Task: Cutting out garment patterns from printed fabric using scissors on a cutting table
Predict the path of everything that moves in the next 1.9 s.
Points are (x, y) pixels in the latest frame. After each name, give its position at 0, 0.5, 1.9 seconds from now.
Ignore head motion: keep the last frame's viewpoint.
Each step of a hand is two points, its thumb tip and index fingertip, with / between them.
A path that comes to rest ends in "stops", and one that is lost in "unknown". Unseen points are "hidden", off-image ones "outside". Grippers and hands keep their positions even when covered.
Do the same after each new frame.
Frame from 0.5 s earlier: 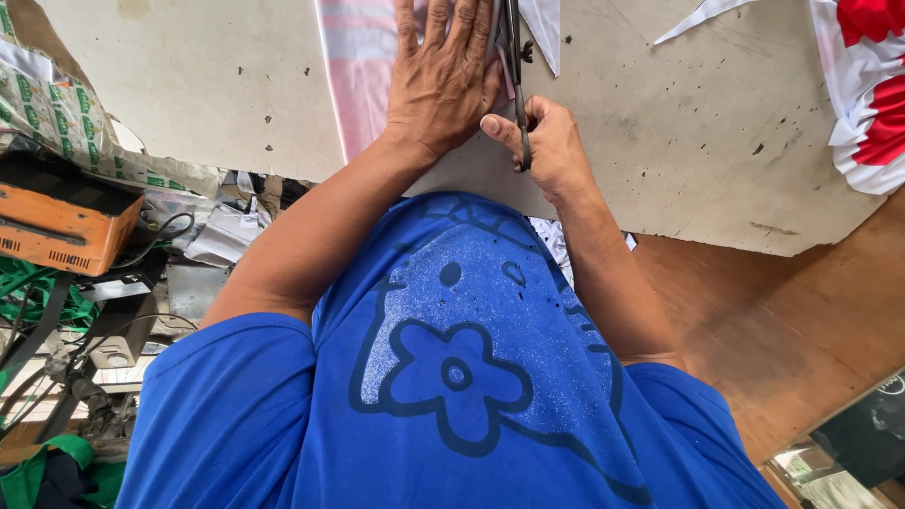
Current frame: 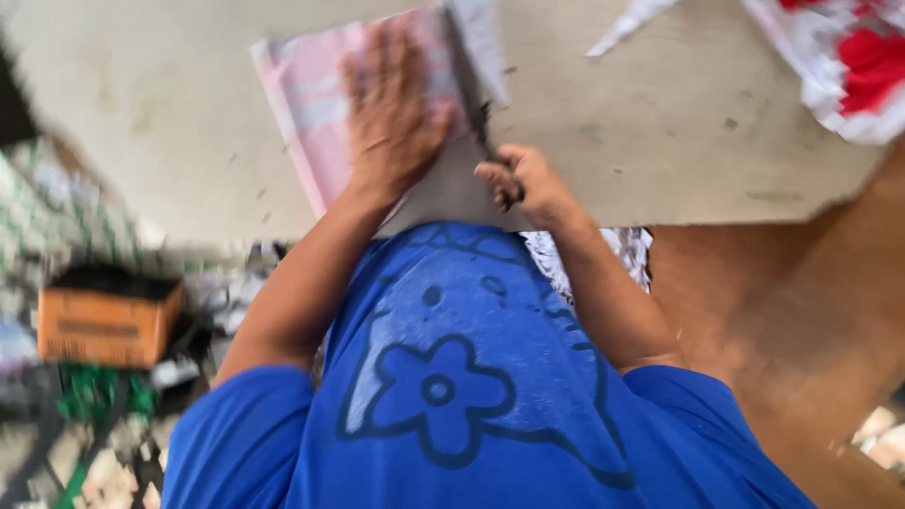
large black scissors: (478, 113) (620, 79) (639, 122)
pink striped fabric piece: (353, 113) (379, 77) (399, 45)
left hand: (448, 110)/(420, 41) (458, 112)/(438, 34) (316, 113)/(289, 116)
right hand: (476, 170)/(496, 179) (593, 99)/(576, 126) (599, 174)/(622, 178)

